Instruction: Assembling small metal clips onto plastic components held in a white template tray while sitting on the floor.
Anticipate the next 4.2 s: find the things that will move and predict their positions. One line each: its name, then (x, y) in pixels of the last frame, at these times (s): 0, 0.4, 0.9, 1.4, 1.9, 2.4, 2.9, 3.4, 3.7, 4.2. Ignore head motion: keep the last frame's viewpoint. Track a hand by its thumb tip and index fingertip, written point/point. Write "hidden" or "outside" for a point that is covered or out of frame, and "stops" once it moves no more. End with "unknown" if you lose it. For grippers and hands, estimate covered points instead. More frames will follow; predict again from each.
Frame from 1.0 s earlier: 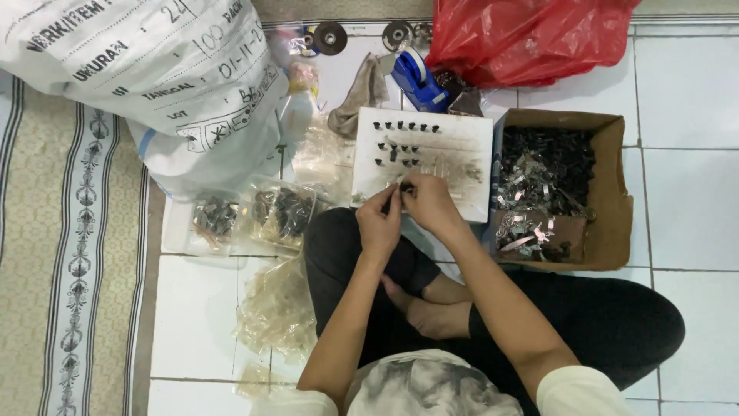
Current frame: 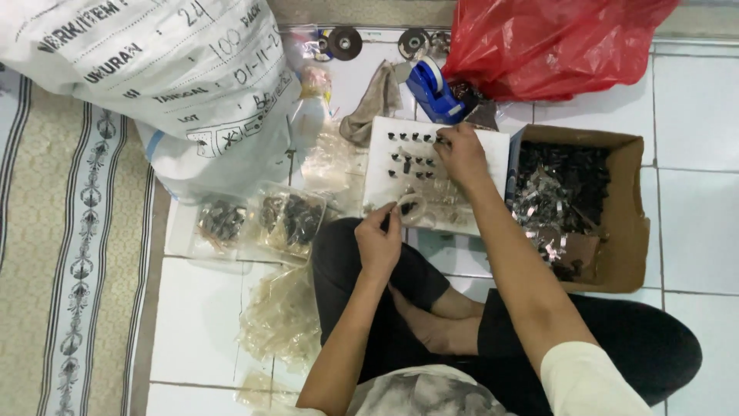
small clear plastic bag: (409, 209) (410, 209) (411, 215) (403, 214) (402, 219) (401, 215) (403, 216) (396, 218) (394, 216) (403, 214)
pair of small black clips: (434, 139) (427, 198) (427, 217) hidden hidden hidden hidden hidden hidden hidden
pair of small black clips: (424, 176) (424, 176) (424, 176) (421, 180) (406, 211) hidden hidden hidden hidden hidden
pair of small black clips: (424, 161) (424, 161) (424, 161) (424, 161) (424, 161) (425, 164) (410, 207) hidden hidden hidden
pair of small black clips: (406, 163) (406, 163) (406, 163) (406, 163) (406, 163) (406, 163) (406, 163) (406, 163) (409, 164) (416, 204)
left hand: (395, 209)/(395, 202) (396, 205)/(396, 200) (396, 211)/(397, 205) (388, 214)/(388, 208) (393, 210)/(396, 204) (387, 213)/(388, 207) (391, 207)/(394, 202) (382, 216)/(383, 210) (377, 214)/(379, 208) (392, 207)/(395, 201)
right hand: (437, 146)/(438, 133) (421, 207)/(416, 194) (420, 216)/(411, 200) (419, 181)/(416, 175) (403, 217)/(396, 203) (423, 172)/(422, 153) (405, 213)/(397, 202) (412, 187)/(420, 157) (404, 171)/(405, 158) (407, 210)/(401, 196)

